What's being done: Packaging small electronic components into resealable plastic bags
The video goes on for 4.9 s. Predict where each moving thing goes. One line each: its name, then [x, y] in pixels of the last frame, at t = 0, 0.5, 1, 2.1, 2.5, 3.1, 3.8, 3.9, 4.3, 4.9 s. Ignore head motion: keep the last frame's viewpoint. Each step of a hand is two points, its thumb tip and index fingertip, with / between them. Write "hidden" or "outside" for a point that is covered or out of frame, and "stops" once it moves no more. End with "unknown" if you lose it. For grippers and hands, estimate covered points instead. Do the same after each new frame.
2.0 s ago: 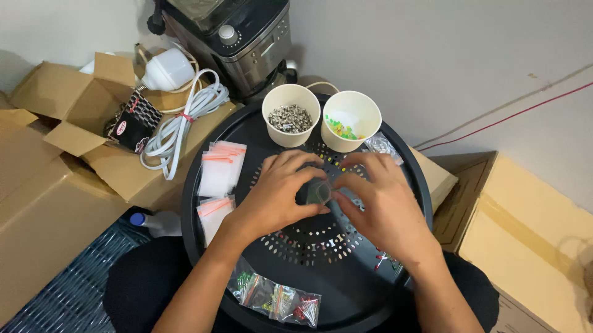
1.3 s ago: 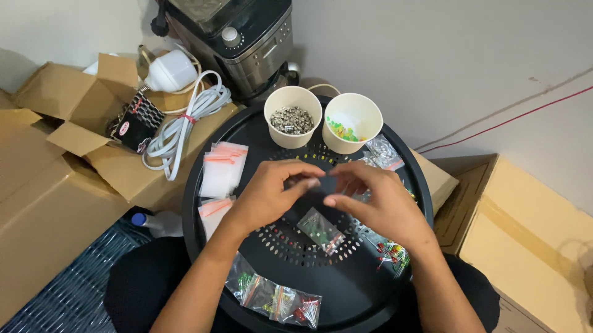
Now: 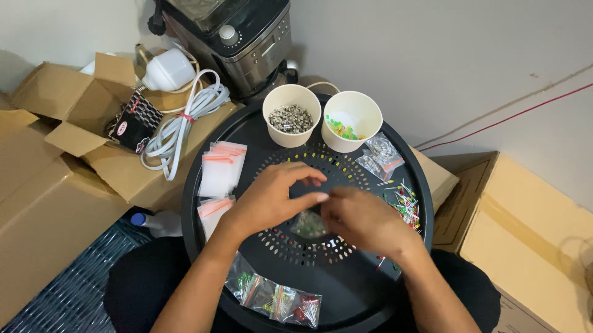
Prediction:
small zip bag of green LEDs: [310, 225] [321, 197] [319, 196] [306, 204] [277, 225] [233, 274] [222, 282] [221, 276] [224, 270] [236, 277]
left hand: [322, 193]/[327, 178] [322, 188]/[325, 187] [322, 182]/[323, 187] [310, 190]/[309, 196] [300, 203]/[298, 172] [301, 203]/[300, 180] [302, 205]/[301, 180] [302, 204]/[301, 179] [305, 206]/[304, 183] [246, 133]/[246, 120]
right hand: [328, 224]/[333, 222] [335, 197]/[334, 188] [334, 191]/[333, 188] [317, 190]/[315, 197] [281, 222]/[282, 220] [235, 257]/[230, 258] [229, 275]/[211, 267] [233, 279]/[224, 274] [238, 283]/[242, 282] [242, 203]/[235, 200]

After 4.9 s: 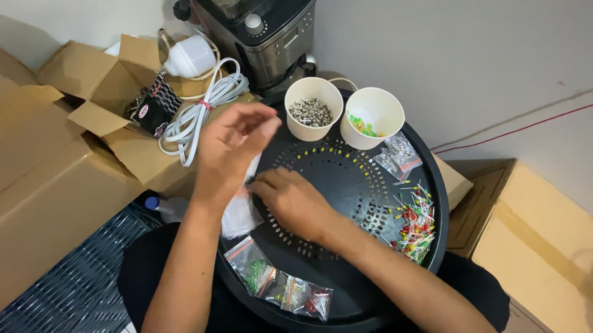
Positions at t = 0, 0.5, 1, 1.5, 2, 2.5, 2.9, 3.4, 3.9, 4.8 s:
small clear zip bag with red seal: hidden hidden hidden hidden [256, 145] [307, 158] [329, 165] [331, 151] [336, 154] [347, 173]
left hand: [276, 122]/[274, 109] [290, 131]/[283, 116] [292, 136]/[284, 119] [294, 139]/[286, 121] [296, 138]/[291, 122] [292, 127]/[309, 127] [321, 166]/[326, 164] [329, 176]/[325, 170] [338, 172]/[333, 173] [354, 185]/[350, 167]
right hand: [260, 193]/[253, 190] [243, 170]/[243, 176] [238, 153]/[241, 161] [241, 146]/[247, 134] [240, 158]/[249, 152] [320, 162]/[312, 154] [346, 204]/[341, 162] [337, 176]/[345, 166] [343, 168]/[347, 173] [354, 170]/[348, 157]

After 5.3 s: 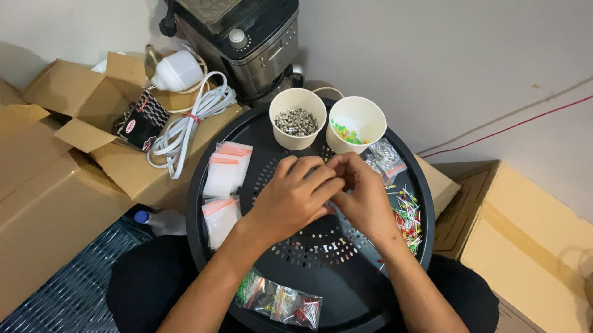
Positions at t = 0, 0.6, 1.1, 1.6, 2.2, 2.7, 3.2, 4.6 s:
small clear zip bag with red seal: [332, 202] [328, 193] [315, 181] [315, 192] [306, 214] [311, 189] [314, 184] [314, 184]
left hand: [337, 197]/[345, 177] [332, 194]/[337, 175] [330, 203]/[325, 167] [330, 201]/[334, 192] [329, 213]/[329, 197] [318, 200]/[317, 173] [321, 204]/[322, 165] [325, 201]/[323, 168]
right hand: [325, 188]/[327, 168] [328, 181]/[318, 169] [330, 199]/[336, 152] [316, 215]/[307, 182] [323, 213]/[304, 185] [340, 184]/[335, 160] [355, 182]/[354, 176] [349, 175]/[348, 168]

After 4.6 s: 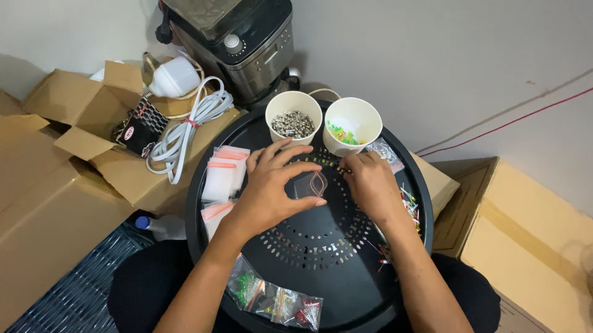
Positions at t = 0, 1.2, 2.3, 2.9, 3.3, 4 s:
small clear zip bag with red seal: [310, 185] [310, 183] [309, 183] [301, 179] [297, 178] [297, 177]
left hand: [322, 202]/[320, 169] [321, 197]/[319, 166] [320, 200]/[318, 166] [314, 194]/[310, 162] [313, 191]/[305, 160] [310, 190]/[304, 161]
right hand: [347, 176]/[346, 168] [338, 173]/[336, 160] [325, 180]/[321, 173] [329, 165]/[325, 161] [315, 173]/[311, 163] [336, 169]/[330, 166]

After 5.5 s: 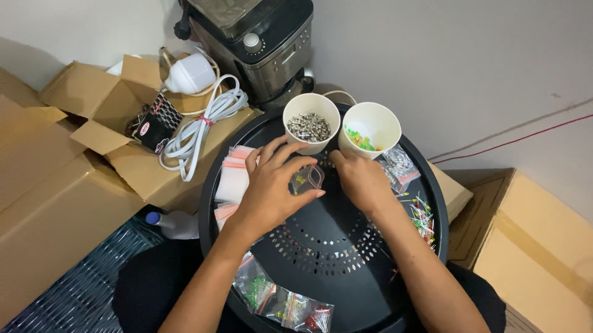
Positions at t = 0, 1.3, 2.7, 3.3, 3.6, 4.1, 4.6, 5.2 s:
small clear zip bag with red seal: [308, 179] [301, 175] [293, 171] [293, 171] [294, 171] [290, 168] stops
left hand: [322, 191]/[314, 163] [316, 188]/[307, 160] [307, 182]/[298, 154] [306, 181]/[297, 155] [307, 182]/[298, 155] [304, 179]/[293, 151] [303, 179]/[293, 151] [299, 175]/[291, 152]
right hand: [341, 167]/[337, 164] [333, 162]/[327, 160] [325, 165]/[318, 163] [328, 158]/[322, 160] [320, 158]/[317, 158] [318, 167]/[309, 159] [319, 161]/[314, 161] [306, 158]/[297, 153]

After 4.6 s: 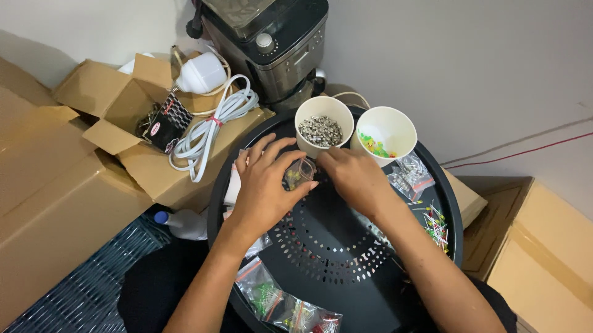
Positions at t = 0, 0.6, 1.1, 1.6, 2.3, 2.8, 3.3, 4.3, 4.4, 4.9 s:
small clear zip bag with red seal: [299, 174] [299, 174] [297, 172] [297, 172] [299, 171] [295, 170] [302, 177] [329, 198] [333, 196] [328, 218]
left hand: [314, 185]/[305, 156] [310, 181]/[303, 157] [311, 182]/[302, 155] [310, 181]/[301, 155] [309, 181]/[299, 154] [306, 180]/[296, 154] [314, 189]/[307, 159] [325, 193]/[337, 167] [326, 192]/[338, 172] [325, 210]/[326, 204]
right hand: [331, 166]/[326, 166] [318, 164]/[309, 159] [315, 173]/[312, 172] [330, 158]/[321, 154] [321, 162]/[315, 155] [312, 172]/[309, 171] [315, 170]/[307, 169] [339, 194]/[336, 185] [341, 192]/[339, 185] [327, 210]/[327, 205]

